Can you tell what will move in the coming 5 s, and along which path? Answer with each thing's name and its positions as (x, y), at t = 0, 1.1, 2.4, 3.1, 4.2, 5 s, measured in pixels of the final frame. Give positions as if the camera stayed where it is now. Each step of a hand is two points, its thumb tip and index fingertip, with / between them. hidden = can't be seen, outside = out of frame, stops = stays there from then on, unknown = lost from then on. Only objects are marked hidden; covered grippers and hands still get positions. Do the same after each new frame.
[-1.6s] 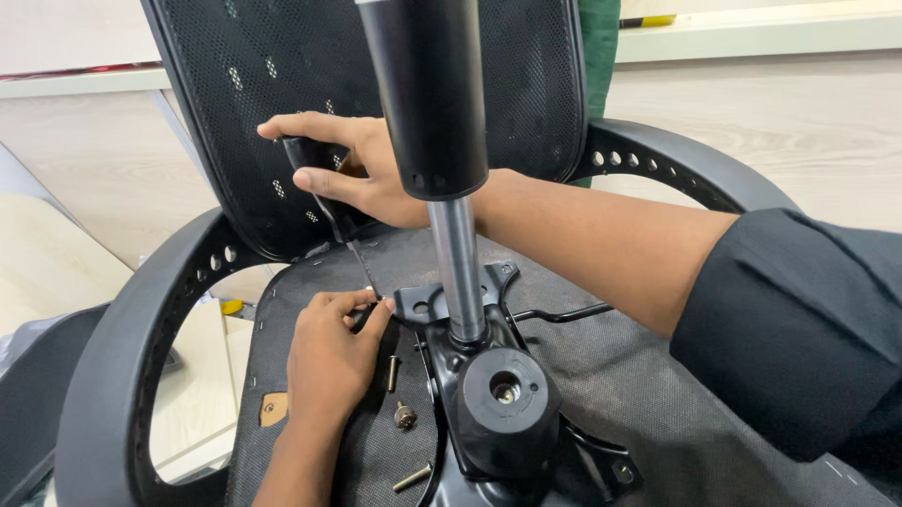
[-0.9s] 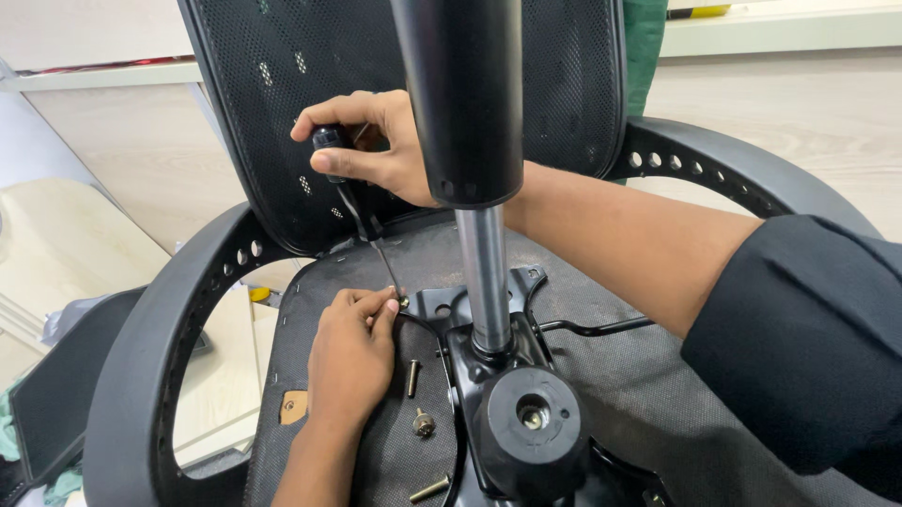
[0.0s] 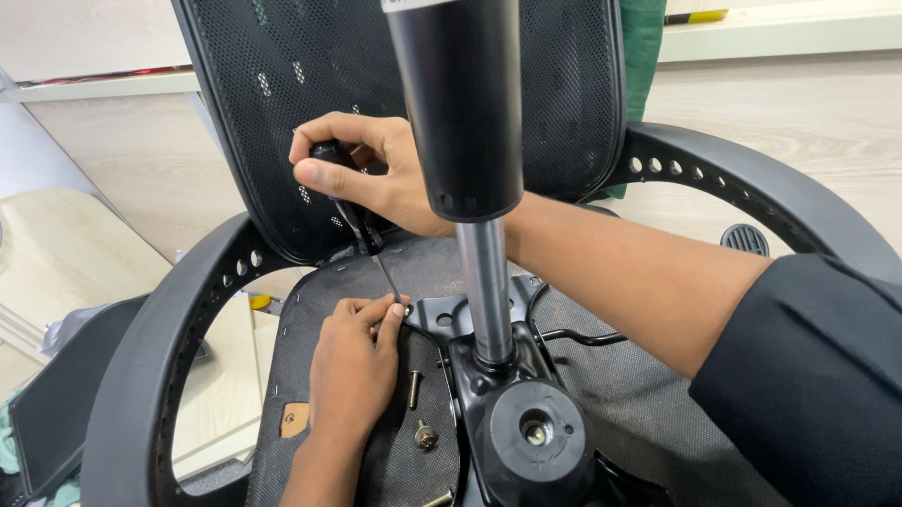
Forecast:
black-handled screwdriver: (357, 223) (385, 213) (398, 212) (388, 203) (370, 200) (363, 203)
left hand: (397, 308)/(402, 300) (385, 304)/(401, 288) (414, 300)/(400, 315) (416, 295)/(394, 311) stops
right hand: (312, 171)/(299, 163) (337, 145)/(348, 154) (363, 169)/(396, 157) (356, 156)/(359, 129) (352, 203)/(382, 106) (367, 228)/(352, 192)

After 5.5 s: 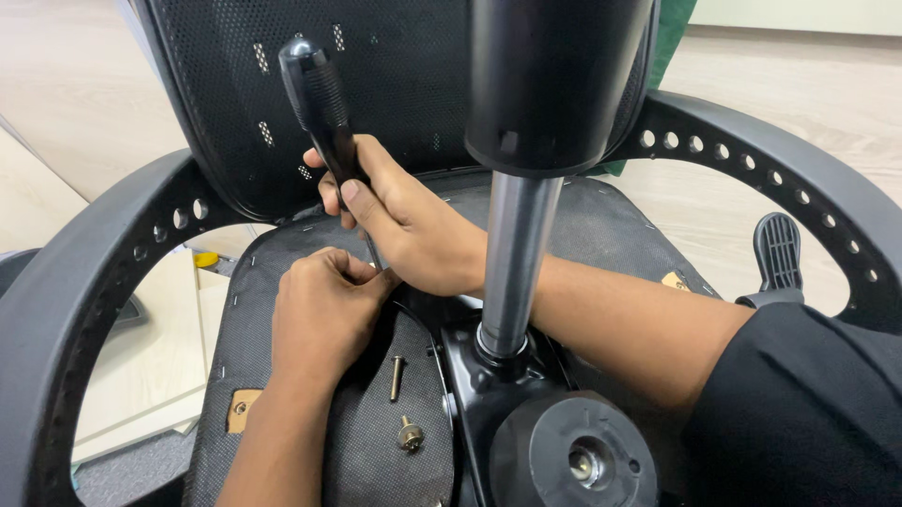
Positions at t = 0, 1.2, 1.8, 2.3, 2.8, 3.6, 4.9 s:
black-handled screwdriver: (338, 152) (379, 146) (373, 151) (376, 147) (385, 147) (345, 167) (366, 177)
right hand: (347, 190)/(314, 162) (376, 181)/(353, 160) (345, 203)/(355, 167) (362, 192)/(343, 171) (358, 188)/(364, 183) (344, 222)/(331, 181) (344, 227)/(336, 172)

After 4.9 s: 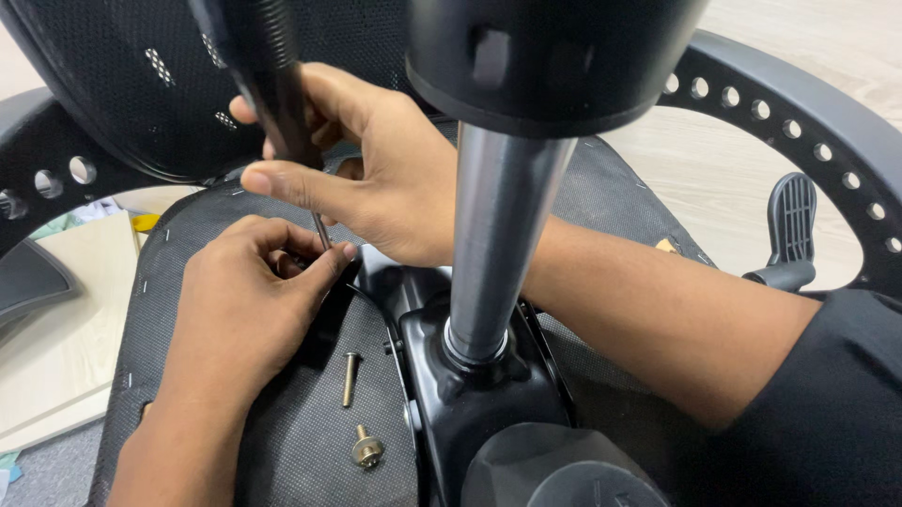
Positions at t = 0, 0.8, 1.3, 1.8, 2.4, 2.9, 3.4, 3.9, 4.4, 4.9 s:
black-handled screwdriver: (286, 120) (304, 99) (293, 112) (320, 93) (305, 84) (308, 77) (313, 84) (302, 100) (289, 85) (331, 75)
brass screw with washer: hidden hidden hidden (347, 264) (336, 258) hidden hidden hidden hidden (330, 257)
left hand: (351, 255)/(319, 260) (347, 249)/(310, 265) (351, 250)/(312, 266) (344, 255)/(312, 269) (327, 260)/(328, 249) (333, 260)/(326, 251) (335, 260)/(326, 255) (337, 261)/(324, 263) (336, 261)/(317, 268) (325, 257)/(324, 254)
right hand: (255, 190)/(244, 112) (283, 141)/(275, 124) (272, 162)/(286, 65) (272, 133)/(291, 118) (299, 141)/(285, 99) (281, 143)/(302, 69) (310, 135)/(275, 91) (263, 158)/(269, 135) (282, 136)/(261, 81) (301, 125)/(298, 122)

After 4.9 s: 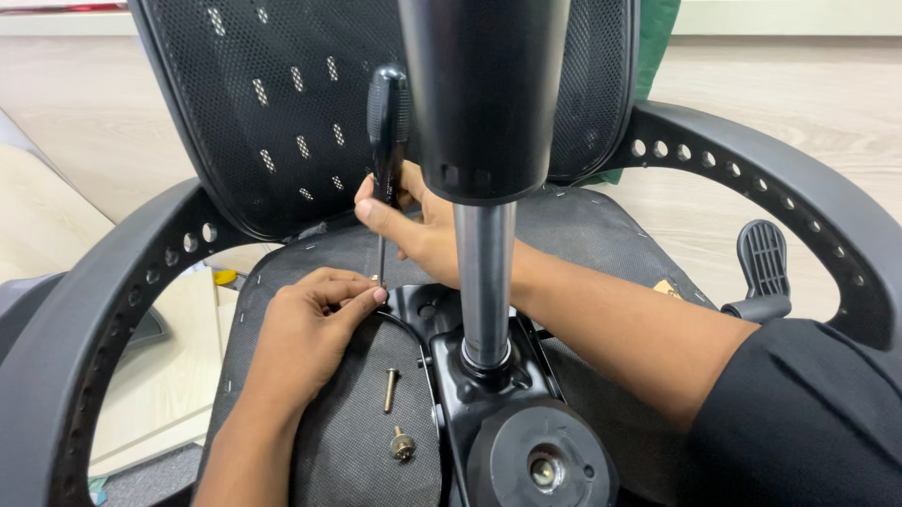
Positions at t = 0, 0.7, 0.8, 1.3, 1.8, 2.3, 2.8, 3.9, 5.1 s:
black-handled screwdriver: (386, 169) (425, 207) (422, 214) (409, 254) (411, 256) (423, 259) (415, 264) stops
right hand: (366, 204)/(362, 200) (417, 182)/(415, 184) (427, 196)/(430, 214) (407, 259)/(420, 239) (409, 269)/(425, 249) (418, 278)/(426, 250) (418, 286)/(424, 262) stops

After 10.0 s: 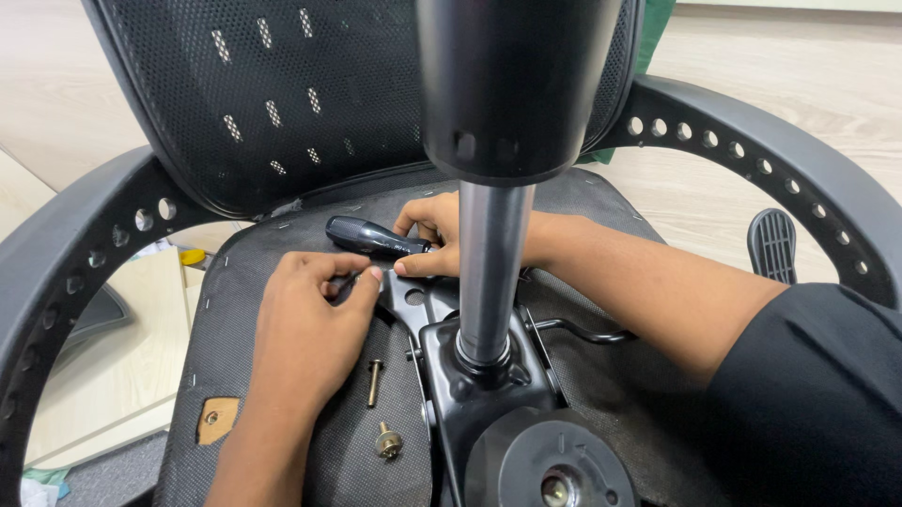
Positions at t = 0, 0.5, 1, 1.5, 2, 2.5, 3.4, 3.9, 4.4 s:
black-handled screwdriver: (397, 246) (395, 248) (402, 241) (350, 253) stops
brass screw with washer: hidden hidden hidden (363, 285) (346, 293) (352, 292) stops
left hand: (376, 277)/(363, 269) (371, 269)/(349, 288) (365, 264)/(348, 294) (312, 256)/(331, 280) (306, 264)/(334, 287) (312, 277)/(334, 290) (323, 293)/(334, 300) (325, 273)/(348, 298) (335, 279)/(346, 300)
right hand: (398, 274)/(405, 242) (399, 276)/(406, 242) (403, 267)/(416, 235) (376, 278)/(369, 252) (359, 308)/(355, 286) (366, 300)/(356, 291) (369, 292)/(364, 289) (357, 307)/(374, 284) (363, 306)/(367, 286)

